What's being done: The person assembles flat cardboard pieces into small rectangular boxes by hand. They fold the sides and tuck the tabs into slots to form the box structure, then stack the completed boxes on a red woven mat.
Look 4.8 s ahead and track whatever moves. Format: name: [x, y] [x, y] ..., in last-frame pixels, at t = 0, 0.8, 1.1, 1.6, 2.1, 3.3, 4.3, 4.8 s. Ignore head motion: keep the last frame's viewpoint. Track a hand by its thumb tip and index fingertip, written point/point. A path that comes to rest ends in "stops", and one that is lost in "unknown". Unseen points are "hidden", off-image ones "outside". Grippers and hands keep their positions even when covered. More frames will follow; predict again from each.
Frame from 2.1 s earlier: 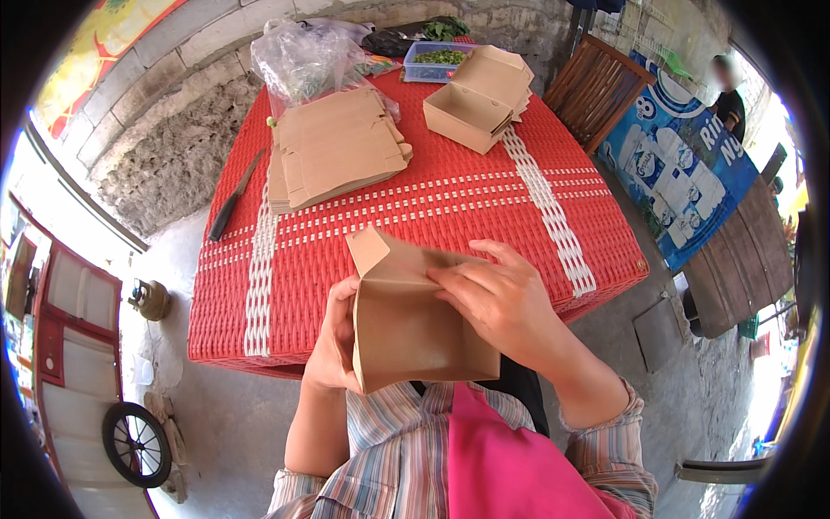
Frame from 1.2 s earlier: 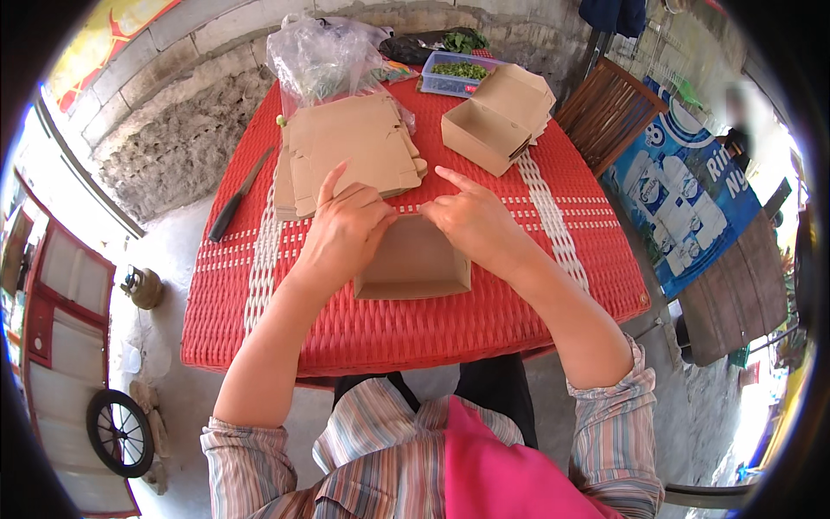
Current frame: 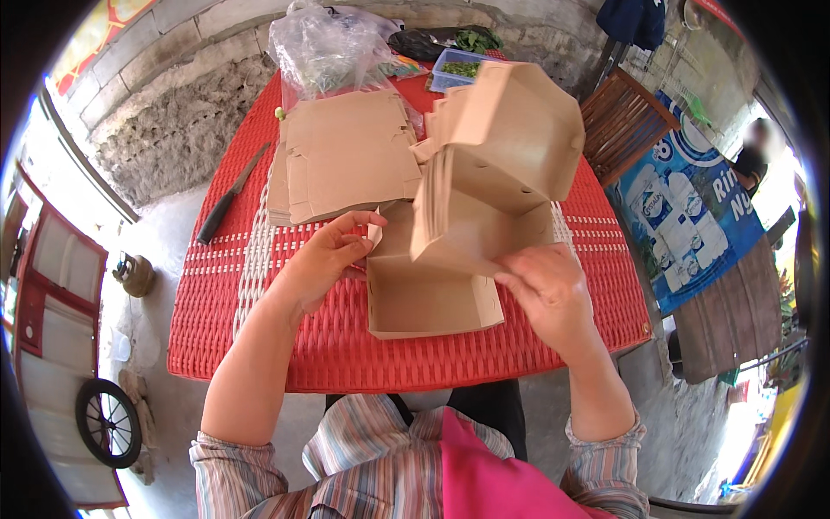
brown cardboard box: [421, 296] hidden hidden [396, 321] hidden hidden hidden hidden
stack of nested cardboard boxes: [493, 175] [430, 227] [448, 223] [506, 212] [452, 231] [433, 248] [432, 252] [446, 251]
left hand: [373, 240]/[384, 227] [358, 233]/[376, 228] [365, 236]/[381, 227] [382, 248]/[392, 236] [368, 243]/[384, 232] [368, 246]/[380, 238] [355, 232]/[375, 233] [378, 230]/[392, 240]
right hand: [500, 279]/[503, 266] [431, 366]/[407, 334] [433, 367]/[408, 332] [487, 347]/[474, 301] [436, 364]/[413, 330] [505, 243]/[505, 210] [487, 267]/[486, 236] [499, 258]/[508, 213]

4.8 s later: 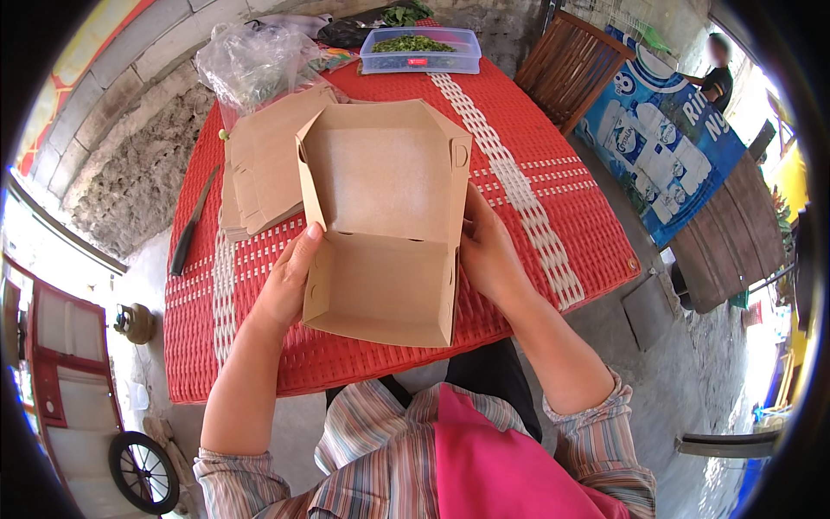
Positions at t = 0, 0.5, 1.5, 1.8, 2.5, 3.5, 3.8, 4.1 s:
brown cardboard box: hidden hidden hidden [376, 301] [382, 306] [415, 297] [424, 295] hidden
stack of nested cardboard boxes: [385, 227] [385, 221] [379, 214] [389, 217] [391, 216] [375, 221] [340, 225] [339, 225]
left hand: [315, 223]/[339, 229] [322, 213]/[332, 218] [336, 217]/[377, 230] [365, 244]/[375, 228] [371, 260]/[376, 221] [338, 255]/[328, 194] [296, 242]/[305, 211] [304, 248]/[314, 219]
right hand: [449, 222]/[448, 174] [457, 221]/[444, 207] [406, 322]/[398, 311] [424, 321]/[422, 311] [419, 332]/[422, 316] [392, 371]/[372, 324] [442, 262]/[450, 197] [391, 299]/[412, 214]

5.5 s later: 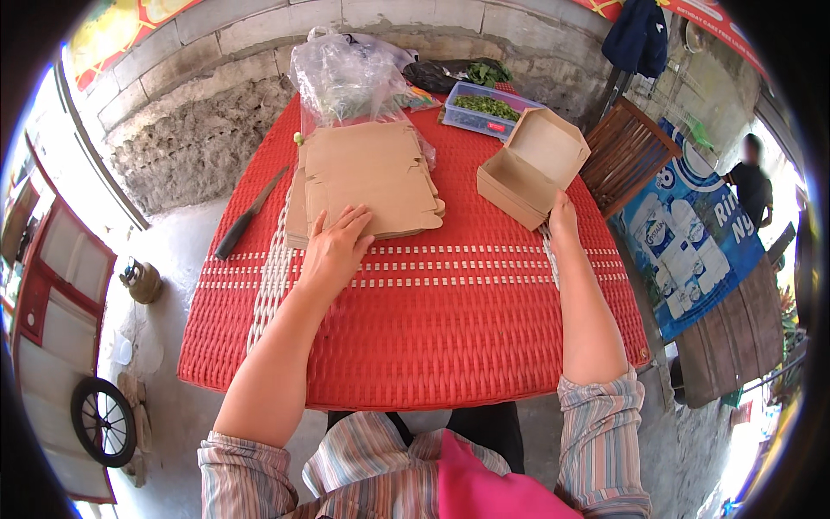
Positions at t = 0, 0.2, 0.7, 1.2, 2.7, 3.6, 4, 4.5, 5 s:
flat cardboard box blank: [368, 176] [368, 176] [369, 178] [365, 173] [434, 302] [431, 302] [430, 305] [450, 371] [449, 365]
left hand: [368, 240]/[367, 213] [365, 239]/[366, 215] [363, 241]/[360, 219] [358, 228]/[360, 220] [395, 366]/[399, 361] [384, 421]/[401, 390] [367, 412]/[373, 383] [367, 450]/[365, 448] [366, 407]/[378, 388]
right hand: [557, 185]/[545, 188] [560, 186]/[560, 193] [506, 200]/[506, 184] [446, 237]/[436, 211] [468, 369]/[469, 349] [458, 407]/[451, 384] [486, 399]/[490, 368] [512, 422]/[503, 379] [493, 413]/[491, 392]

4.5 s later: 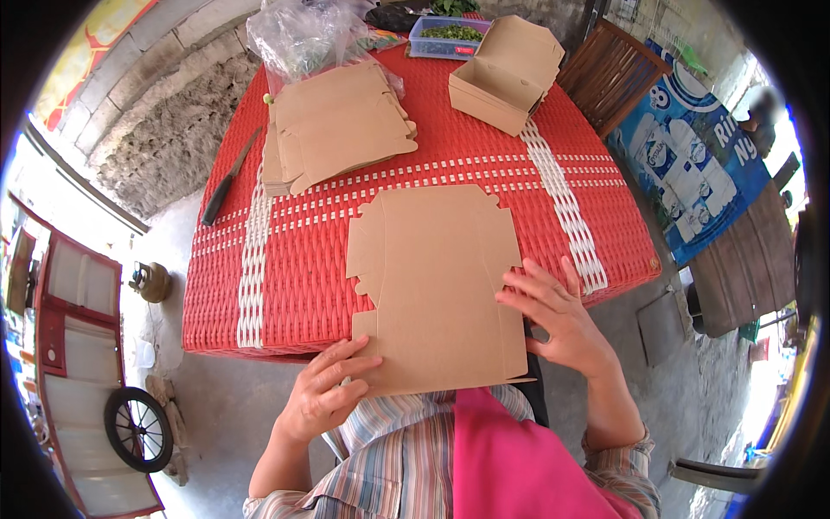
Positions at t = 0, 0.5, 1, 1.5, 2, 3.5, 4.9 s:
flat cardboard box blank: [437, 288] [432, 283] [430, 254] [429, 251] [437, 287] [433, 248] [429, 247]
left hand: [369, 389]/[364, 386] [362, 342]/[369, 319] [387, 296]/[327, 244] [377, 305]/[342, 272] [382, 344]/[384, 332] [385, 301]/[360, 249] [358, 327]/[339, 289]
right hand: [519, 345]/[501, 296] [496, 335]/[490, 311] [489, 284]/[519, 229] [498, 292]/[510, 261] [509, 325]/[494, 312] [417, 343]/[416, 302] [506, 304]/[522, 262]

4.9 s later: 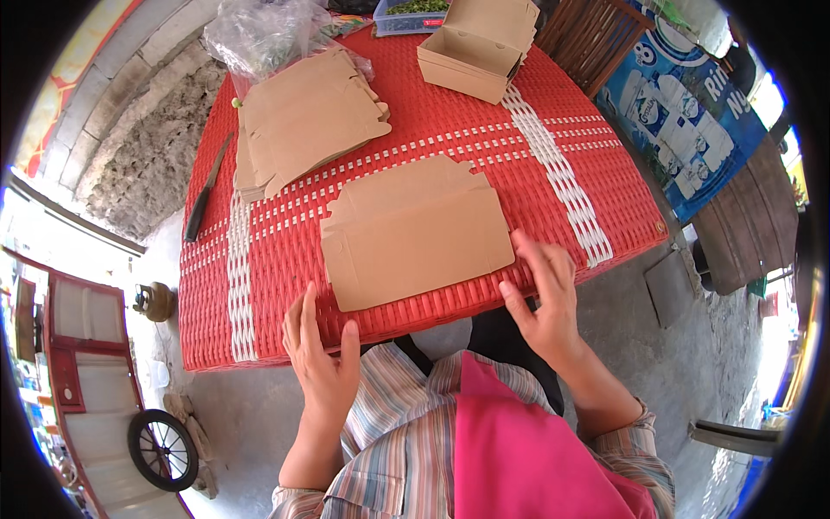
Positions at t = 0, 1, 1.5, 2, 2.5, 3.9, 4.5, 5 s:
flat cardboard box blank: [415, 234] [430, 297] [435, 298] [428, 241] [425, 234] [411, 228] [403, 228] [404, 227]
left hand: [351, 327]/[326, 290] [349, 374]/[368, 363] [372, 350]/[380, 325] [380, 289]/[315, 241] [384, 299]/[382, 273] [383, 341]/[385, 308] [374, 330]/[377, 303] [368, 311]/[333, 283]
right hand: [505, 286]/[517, 240] [506, 319]/[480, 299] [500, 322]/[485, 302] [484, 268]/[501, 255] [448, 311]/[444, 286] [456, 312]/[447, 288] [447, 298]/[451, 264] [491, 258]/[508, 215]

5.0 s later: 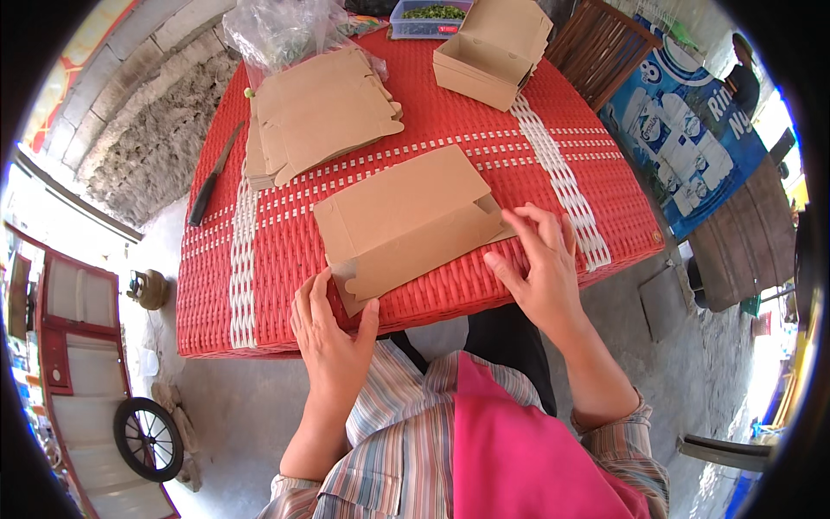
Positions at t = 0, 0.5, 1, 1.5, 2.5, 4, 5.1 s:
flat cardboard box blank: [410, 223] [420, 317] [422, 337] [394, 201] [397, 193] [393, 193] [358, 247]
left hand: [369, 304]/[336, 274] [364, 345]/[356, 350] [333, 338]/[360, 305] [355, 257]/[290, 210] [345, 261]/[345, 258] [355, 307]/[343, 281] [421, 326]/[415, 286]
right hand: [492, 258]/[510, 217] [504, 313]/[478, 286] [503, 306]/[469, 282] [466, 225]/[483, 178] [451, 266]/[449, 221] [476, 261]/[478, 241] [482, 293]/[464, 259]

